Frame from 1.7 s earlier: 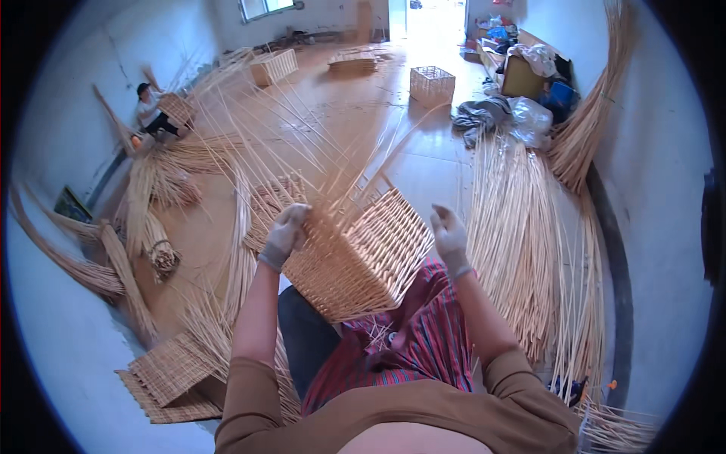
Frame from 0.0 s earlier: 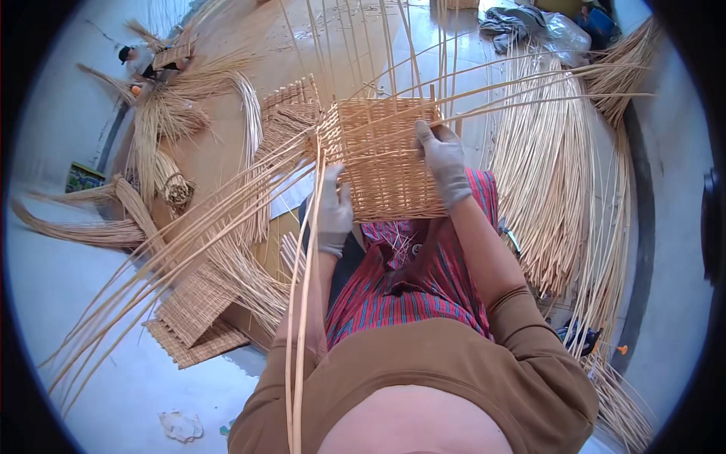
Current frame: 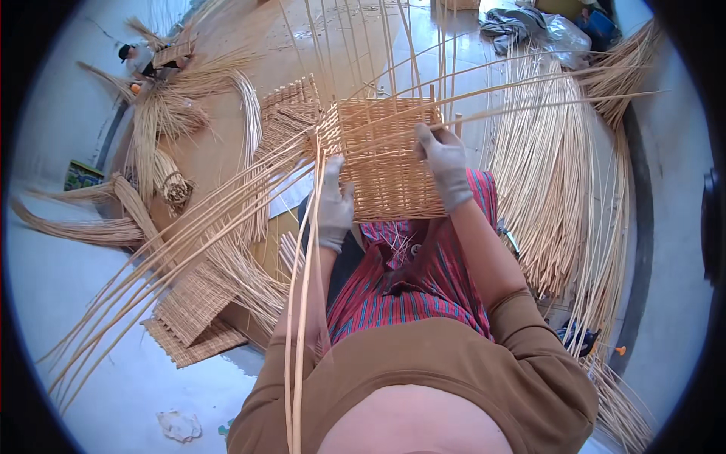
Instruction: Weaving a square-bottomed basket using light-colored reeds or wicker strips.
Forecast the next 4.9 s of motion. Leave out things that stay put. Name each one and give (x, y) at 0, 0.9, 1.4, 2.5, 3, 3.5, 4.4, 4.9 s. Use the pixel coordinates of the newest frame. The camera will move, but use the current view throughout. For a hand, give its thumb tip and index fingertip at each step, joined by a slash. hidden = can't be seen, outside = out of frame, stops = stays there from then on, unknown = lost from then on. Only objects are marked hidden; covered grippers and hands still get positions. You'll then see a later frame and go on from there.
left hand: (348, 185)/(339, 161) (347, 115)/(328, 96) (349, 112)/(333, 101) (367, 163)/(363, 164) (366, 156)/(362, 168) (366, 147)/(364, 162) (413, 150)/(403, 153) (415, 147)/(404, 154)
right hand: (420, 132)/(419, 141) (384, 157)/(378, 150) (375, 92)/(374, 88) (412, 177)/(415, 167) (415, 100)/(438, 79) (350, 91)/(361, 53) (470, 120)/(474, 109) (449, 155)/(446, 143)

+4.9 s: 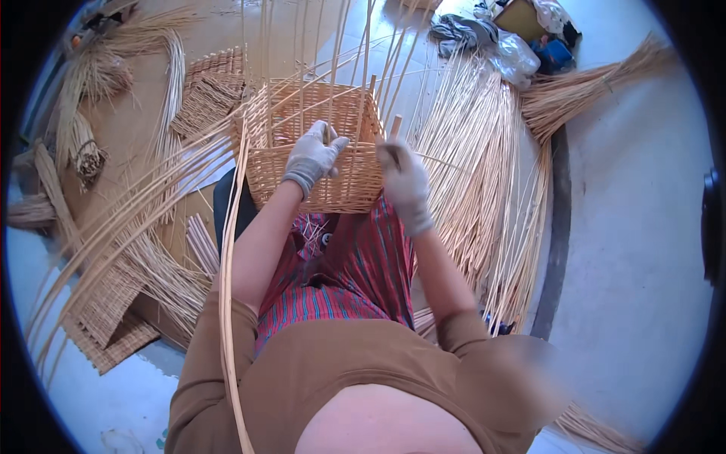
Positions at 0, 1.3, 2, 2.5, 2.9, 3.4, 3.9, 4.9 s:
left hand: (345, 138)/(332, 143) (235, 213)/(223, 185) (207, 163)/(213, 140) (272, 165)/(258, 152) (278, 149)/(265, 143) (279, 151)/(273, 150) (282, 145)/(256, 132) (319, 140)/(315, 153)
right hand: (381, 152)/(381, 139) (226, 309)/(219, 288) (372, 122)/(350, 154) (356, 176)/(345, 178) (361, 126)/(358, 124) (344, 106)/(355, 85) (336, 180)/(334, 174) (352, 92)/(362, 67)

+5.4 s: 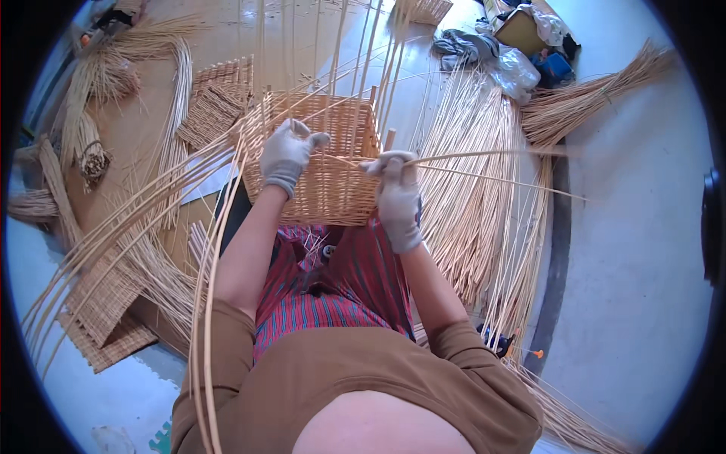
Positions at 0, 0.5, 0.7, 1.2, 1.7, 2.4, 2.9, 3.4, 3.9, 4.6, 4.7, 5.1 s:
left hand: (329, 135)/(306, 132) (368, 151)/(362, 160) (367, 150)/(360, 140) (298, 183)/(289, 167) (261, 177)/(245, 158) (257, 181)/(243, 161) (287, 141)/(283, 145) (303, 150)/(292, 158) (311, 143)/(290, 146) (353, 145)/(342, 159) (354, 148)/(341, 161) (269, 180)/(264, 171)
right hand: (408, 154)/(399, 151) (406, 99)/(414, 89) (450, 93)/(458, 80) (442, 163)/(442, 153) (278, 89)/(324, 111) (297, 99)/(285, 99) (391, 144)/(356, 164) (344, 127)/(347, 101) (389, 150)/(382, 148) (418, 135)/(436, 122) (420, 161)/(429, 152) (374, 151)/(376, 149)

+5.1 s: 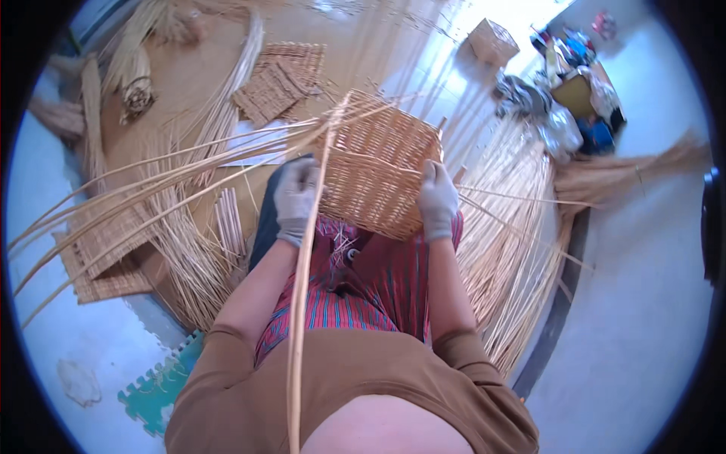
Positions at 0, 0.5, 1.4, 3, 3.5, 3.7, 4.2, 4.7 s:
square wicker basket in progress: (374, 165) (370, 160) (383, 156) (392, 163) (388, 165) (389, 164) (381, 163) (394, 168)
left hand: (325, 169)/(322, 159) (272, 207)/(278, 206) (319, 169)/(304, 154) (318, 164)/(320, 160) (384, 150)/(375, 163) (390, 153)/(379, 155) (423, 165)/(417, 161) (432, 171)/(439, 140)
right hand: (427, 172)/(427, 170) (263, 272)/(246, 240) (422, 178)/(423, 169) (436, 169)/(435, 171) (434, 115)/(445, 93) (465, 178)/(461, 169) (490, 190)/(498, 188) (509, 187)/(516, 177)

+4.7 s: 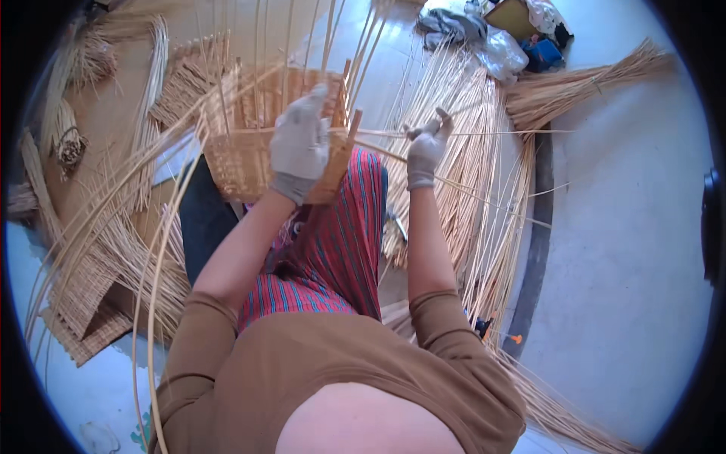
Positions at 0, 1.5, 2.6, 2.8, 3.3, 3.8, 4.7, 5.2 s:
left hand: (330, 124)/(324, 89) (202, 172)/(201, 165) (166, 156)/(168, 150) (211, 177)/(203, 159) (252, 126)/(254, 106) (265, 113)/(260, 112) (313, 124)/(298, 135) (304, 119)/(288, 132)
right hand: (433, 116)/(438, 103) (338, 106)/(357, 112) (214, 168)/(203, 157) (322, 109)/(327, 104) (292, 71)/(309, 34) (367, 126)/(371, 123) (337, 117)/(351, 105) (324, 116)/(347, 91)

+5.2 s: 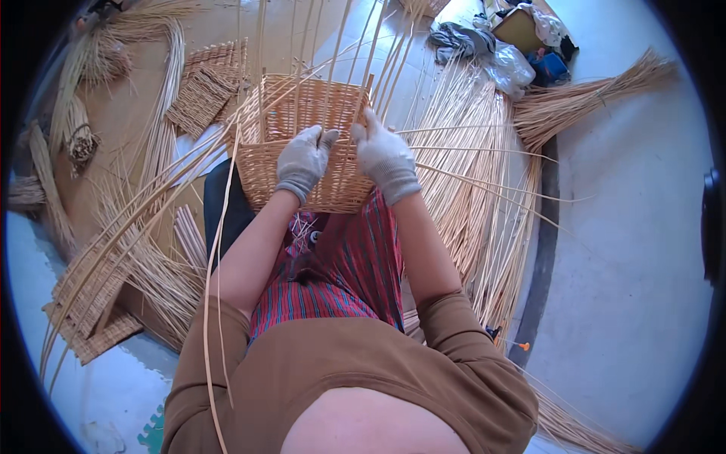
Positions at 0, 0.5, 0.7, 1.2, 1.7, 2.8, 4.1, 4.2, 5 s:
left hand: (334, 130)/(317, 142) (330, 132)/(316, 140) (337, 139)/(320, 150) (346, 133)/(325, 136) (208, 144)/(215, 138) (224, 146)/(225, 142) (276, 154)/(254, 131) (277, 151)/(260, 134) (261, 147)/(254, 134)
right hand: (354, 128)/(376, 105) (342, 108)/(366, 88) (384, 147)/(391, 129) (347, 132)/(355, 137) (427, 120)/(427, 118) (394, 148)/(400, 140) (364, 146)/(363, 138) (363, 144)/(363, 137) (293, 54)/(327, 20)

